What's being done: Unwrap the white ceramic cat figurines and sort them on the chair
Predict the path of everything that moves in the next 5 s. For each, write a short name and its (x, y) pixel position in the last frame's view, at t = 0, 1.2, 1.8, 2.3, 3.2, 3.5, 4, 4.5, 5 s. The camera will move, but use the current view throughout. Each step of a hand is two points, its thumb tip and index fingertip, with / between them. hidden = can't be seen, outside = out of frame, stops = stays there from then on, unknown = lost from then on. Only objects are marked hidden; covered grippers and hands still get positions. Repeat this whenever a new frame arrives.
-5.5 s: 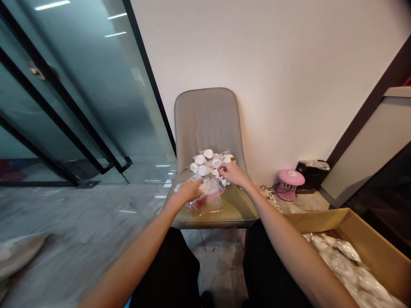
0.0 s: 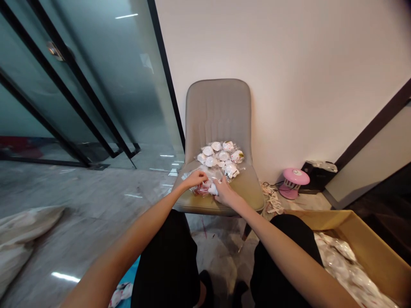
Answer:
white ceramic cat figurine: (213, 188) (208, 183) (207, 181) (206, 181) (207, 177) stops
left hand: (208, 179)/(206, 183) (210, 186)/(205, 183) (204, 185)/(203, 181) (202, 181)/(203, 177) (202, 177)/(202, 178) (204, 177)/(203, 179) (205, 180)/(205, 176) (204, 180)/(205, 172) (203, 179)/(205, 169)
right hand: (215, 198)/(212, 185) (214, 192)/(212, 190) (212, 194)/(210, 189) (212, 194)/(211, 188) (212, 195)/(206, 182) (212, 193)/(206, 179) (211, 195)/(206, 179) (211, 196)/(208, 185) (211, 196)/(209, 188)

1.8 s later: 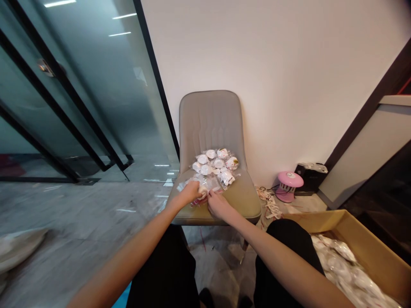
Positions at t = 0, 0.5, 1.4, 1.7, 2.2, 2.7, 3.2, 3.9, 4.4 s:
left hand: (201, 194)/(200, 191) (198, 190)/(199, 187) (198, 186)/(198, 188) (200, 187)/(199, 189) (201, 190)/(201, 185) (200, 189)/(201, 182) (199, 189)/(201, 178) (200, 192)/(200, 183) (199, 193)/(199, 187)
right hand: (209, 203)/(207, 199) (210, 204)/(208, 197) (209, 205)/(202, 191) (208, 203)/(202, 188) (208, 205)/(203, 189) (208, 206)/(205, 194) (208, 205)/(205, 197) (210, 192)/(209, 184) (211, 197)/(210, 189)

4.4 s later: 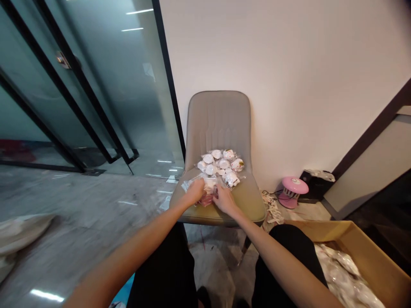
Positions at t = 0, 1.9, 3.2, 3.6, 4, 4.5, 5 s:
left hand: (203, 191)/(203, 186) (205, 191)/(201, 186) (197, 199)/(194, 204) (201, 206)/(198, 209) stops
right hand: (215, 196)/(215, 189) (215, 198)/(211, 195) (214, 199)/(211, 199) (203, 207)/(199, 206) (201, 209)/(200, 208) (203, 209)/(201, 210) (204, 212)/(202, 213)

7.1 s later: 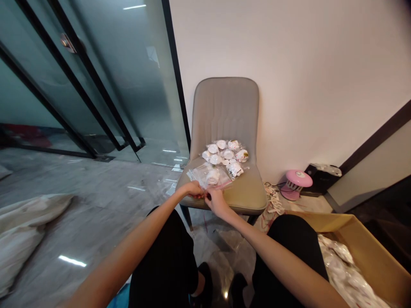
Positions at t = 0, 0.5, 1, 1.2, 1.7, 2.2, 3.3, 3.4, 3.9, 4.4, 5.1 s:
thin pink plastic strip: (205, 196) (205, 193) (208, 191) (210, 189) (221, 184) (227, 180) (238, 191) (238, 190) (238, 186) (237, 188) (234, 187)
right hand: (207, 198)/(204, 198) (210, 195)/(208, 195) (217, 190)/(215, 191) (223, 185)/(221, 186) (245, 171)/(245, 172) (269, 164)/(267, 166) (243, 186)/(244, 189) (242, 186)/(244, 189) (244, 182)/(243, 185) (247, 182)/(246, 185) (247, 185)/(247, 187)

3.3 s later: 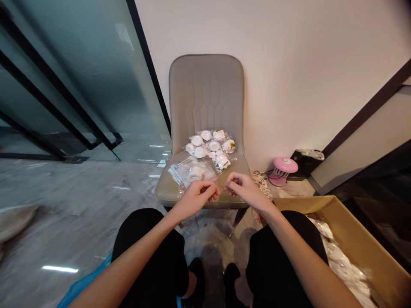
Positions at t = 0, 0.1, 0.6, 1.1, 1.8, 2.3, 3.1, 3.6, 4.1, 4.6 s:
thin pink plastic strip: (222, 189) (221, 188) (220, 184) (219, 187) (217, 185) (217, 182) (211, 189) (212, 191) (212, 190) (214, 196)
left hand: (218, 188)/(219, 197) (218, 187)/(219, 197) (213, 183)/(214, 190) (210, 188)/(209, 198) (205, 182)/(200, 194) (210, 189)/(206, 199) (211, 190)/(209, 199) (210, 190)/(208, 199) (206, 188)/(201, 199) (204, 187)/(197, 199)
right hand: (226, 184)/(228, 187) (226, 184)/(228, 187) (227, 179)/(227, 183) (230, 179)/(229, 183) (231, 182)/(232, 184) (229, 174)/(224, 176) (211, 192)/(209, 192) (212, 193)/(213, 196) (219, 190)/(222, 196) (225, 189)/(233, 200)

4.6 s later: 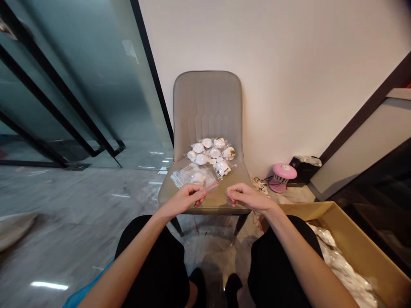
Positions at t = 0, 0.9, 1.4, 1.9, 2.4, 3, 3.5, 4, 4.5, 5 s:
thin pink plastic strip: (216, 200) (216, 207) (216, 208) (216, 219) (213, 206) (211, 205) (208, 201) (208, 195) (217, 188) (223, 187)
left hand: (207, 192)/(200, 204) (205, 197)/(196, 205) (202, 196)/(193, 205) (198, 209)/(183, 220) (188, 198)/(180, 213) (189, 199)/(177, 216) (183, 196)/(174, 211) (180, 192)/(171, 204) (181, 192)/(172, 201) (179, 190)/(169, 199)
right hand: (227, 193)/(234, 204) (233, 200)/(240, 207) (236, 202)/(243, 207) (238, 227)/(248, 229) (240, 215)/(245, 217) (235, 204)/(244, 217) (230, 199)/(240, 213) (235, 191)/(244, 206) (253, 184)/(262, 194) (268, 184)/(277, 191)

